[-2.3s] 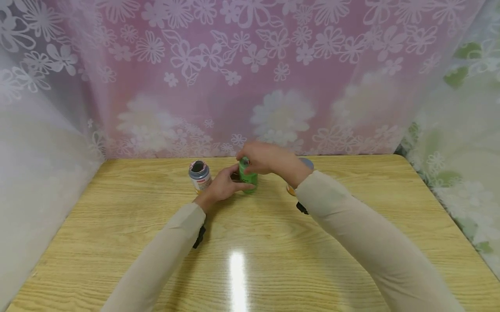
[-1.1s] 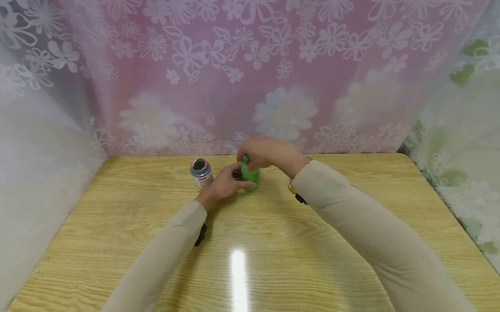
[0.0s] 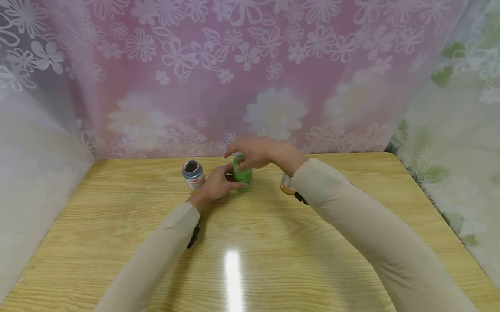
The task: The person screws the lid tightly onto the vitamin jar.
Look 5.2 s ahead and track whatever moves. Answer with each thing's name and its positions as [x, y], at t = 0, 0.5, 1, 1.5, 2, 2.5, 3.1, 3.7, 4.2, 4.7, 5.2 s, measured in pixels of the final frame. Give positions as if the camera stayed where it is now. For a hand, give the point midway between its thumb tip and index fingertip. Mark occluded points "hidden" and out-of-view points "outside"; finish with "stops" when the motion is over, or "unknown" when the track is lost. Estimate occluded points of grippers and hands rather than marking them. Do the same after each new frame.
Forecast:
left hand: [251, 177] [252, 177] [251, 173] [251, 178] [251, 177] [252, 178] [252, 178] [252, 178] [252, 176] [246, 165] [236, 162]
right hand: [236, 163] [240, 167] [240, 163] [240, 160] [241, 167] [241, 166] [241, 166] [240, 167] [238, 165] [235, 157] [241, 150]

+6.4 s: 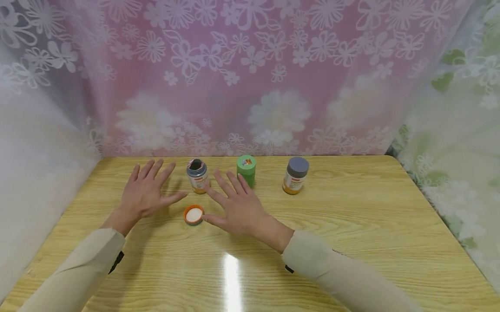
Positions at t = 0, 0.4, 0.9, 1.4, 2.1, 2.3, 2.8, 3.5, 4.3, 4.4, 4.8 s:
gray jar lid with orange inside: [194, 215] [194, 215] [194, 215] [194, 215] [193, 215] [191, 215] [189, 216] [189, 216] [193, 194] [193, 188] [194, 168]
left hand: [185, 179] [187, 178] [198, 174] [208, 174] stops
right hand: [210, 200] [206, 210] unknown

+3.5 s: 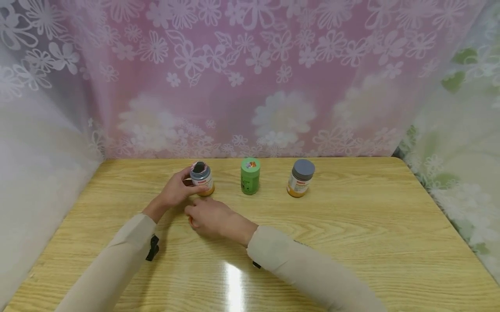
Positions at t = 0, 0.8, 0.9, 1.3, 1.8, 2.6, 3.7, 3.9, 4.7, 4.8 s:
gray jar lid with orange inside: [192, 219] [197, 199] [197, 193] [198, 171] [201, 157] [197, 163] [198, 166] stops
right hand: [198, 221] [198, 202] [195, 195] [196, 173] [204, 158] [203, 169] [197, 165] [194, 168] [199, 172] [199, 171]

